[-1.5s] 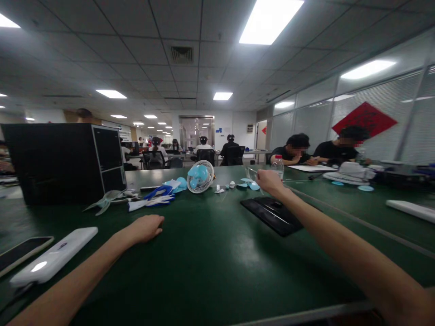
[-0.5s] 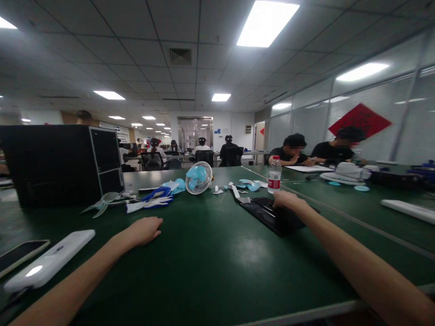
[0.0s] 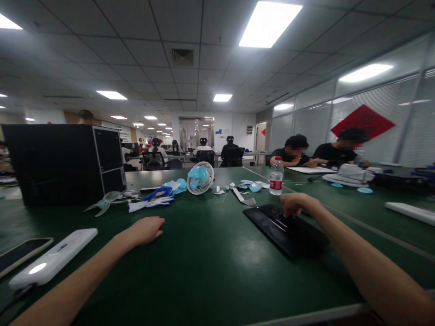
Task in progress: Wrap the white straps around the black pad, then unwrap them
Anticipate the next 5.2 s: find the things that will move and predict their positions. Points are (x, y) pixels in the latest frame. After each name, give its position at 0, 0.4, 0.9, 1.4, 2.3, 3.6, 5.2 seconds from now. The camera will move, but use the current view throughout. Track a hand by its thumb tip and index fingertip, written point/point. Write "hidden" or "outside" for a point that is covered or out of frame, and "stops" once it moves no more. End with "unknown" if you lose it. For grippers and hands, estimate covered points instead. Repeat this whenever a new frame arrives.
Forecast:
black pad: (257, 226) (240, 237) (200, 242) (201, 240) (200, 238) (201, 232) (201, 232)
white strap assembly: (240, 196) (240, 196) (240, 196) (237, 193) (245, 178) (197, 224) (197, 243)
left hand: (160, 234)/(161, 230) (161, 233)/(162, 230) (183, 235)/(182, 218) (184, 234)/(183, 219) (182, 233)/(181, 218) (182, 217)/(176, 226) (182, 244)/(198, 244)

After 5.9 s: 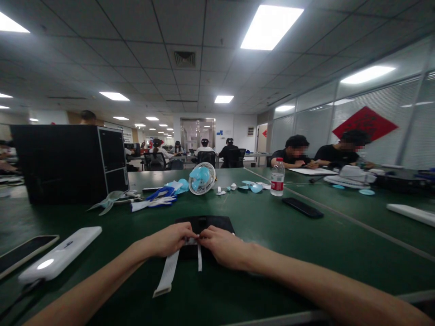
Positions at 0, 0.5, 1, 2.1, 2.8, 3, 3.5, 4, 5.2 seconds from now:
black pad: (206, 227) (206, 227) (206, 227) (206, 227) (206, 227) (206, 227) (204, 233) (217, 223) (279, 213)
left hand: (185, 242)/(201, 243) (186, 242)/(200, 245) (185, 242)/(200, 243) (185, 242)/(187, 245) (178, 242)/(181, 244) (180, 236)/(180, 237) (165, 224)/(164, 224) stops
right hand: (209, 249)/(198, 247) (209, 263)/(199, 263) (208, 258)/(197, 258) (228, 243)/(229, 246) (234, 241)/(239, 244) (231, 229)/(234, 232) (206, 224)/(203, 219) (218, 210)/(218, 207) (275, 206)/(284, 210)

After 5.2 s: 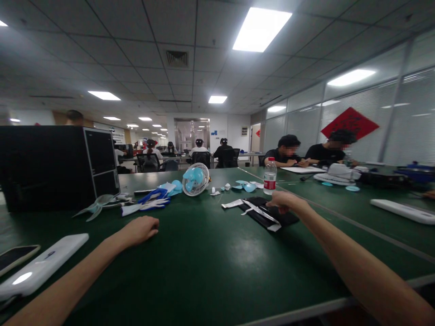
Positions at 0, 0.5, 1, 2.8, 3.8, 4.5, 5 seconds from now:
black pad: (270, 212) (270, 213) (270, 213) hidden (222, 234) (190, 240) (189, 239)
white strap assembly: (254, 208) (255, 209) (256, 209) (232, 192) stops
left hand: (156, 231)/(156, 231) (156, 232)/(156, 232) (157, 233)/(157, 232) (158, 234)/(160, 231) (167, 231)/(168, 228) (176, 237)/(177, 221) (176, 235)/(178, 219)

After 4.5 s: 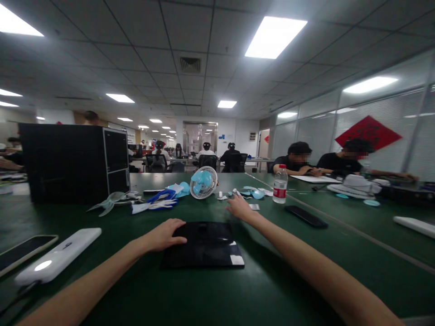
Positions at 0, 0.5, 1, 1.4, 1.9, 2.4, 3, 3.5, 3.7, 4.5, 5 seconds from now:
white strap assembly: (241, 197) (242, 200) (245, 193) (215, 190) (193, 212) (198, 232) (200, 247) (200, 248) (201, 249) (195, 251) (197, 251)
left hand: (185, 240)/(186, 223) (186, 237)/(187, 222) (186, 238)/(187, 222) (178, 208)/(177, 199) (178, 203)/(178, 209) (186, 223)/(182, 232) (186, 243)/(182, 246) (186, 244)/(182, 244) (187, 247)/(195, 244) (186, 247)/(198, 251) (185, 250)/(197, 253)
right hand: (227, 209)/(230, 206) (240, 209)/(246, 209) (243, 199)/(249, 199) (235, 200)/(233, 197) (225, 216)/(219, 212) (231, 232)/(225, 226) (231, 244)/(226, 242) (232, 249)/(229, 244) (232, 249)/(228, 243) (206, 270)/(193, 265) (202, 271)/(194, 255)

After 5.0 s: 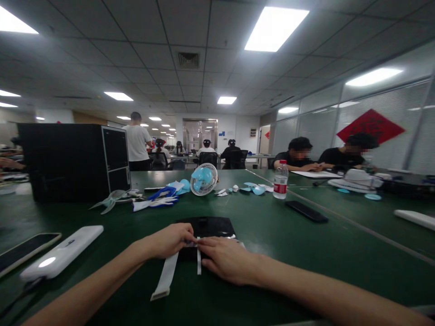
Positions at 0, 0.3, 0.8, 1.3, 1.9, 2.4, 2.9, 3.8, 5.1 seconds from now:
black pad: (206, 230) (206, 230) (206, 230) (206, 230) (204, 234) (213, 229) (282, 212) (291, 217) (291, 217)
white strap assembly: (197, 244) (199, 244) (202, 242) (202, 242) (204, 236) (204, 236) (204, 236) (204, 236) (256, 187)
left hand: (186, 244)/(198, 248) (187, 246)/(196, 249) (181, 245)/(184, 246) (175, 246)/(177, 245) (165, 228)/(165, 226) (161, 230)/(162, 227) stops
right hand: (203, 264)/(194, 250) (207, 261)/(201, 250) (236, 247)/(234, 253) (240, 247)/(244, 252) (210, 226)/(205, 216) (213, 216)/(213, 214) (277, 202)/(280, 204) (279, 213)/(289, 217) (272, 191)/(274, 195)

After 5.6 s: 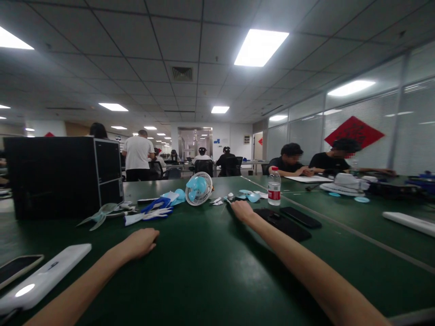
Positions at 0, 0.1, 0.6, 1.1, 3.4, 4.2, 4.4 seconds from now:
black pad: (282, 224) (282, 224) (278, 227) (277, 221) (198, 250) stops
white strap assembly: (230, 203) (228, 206) (232, 211) (232, 211) (244, 186) (191, 216) (192, 217)
left hand: (153, 246)/(156, 243) (153, 246)/(155, 243) (154, 246)/(157, 243) (153, 247)/(156, 243) (178, 245)/(177, 231) (170, 212)/(172, 216) (172, 213)/(173, 218)
right hand: (233, 210)/(235, 210) (231, 211)/(235, 211) (273, 215)/(275, 213) (279, 209)/(280, 206) (250, 195)/(249, 198) (221, 221)/(225, 229) (221, 221)/(224, 225)

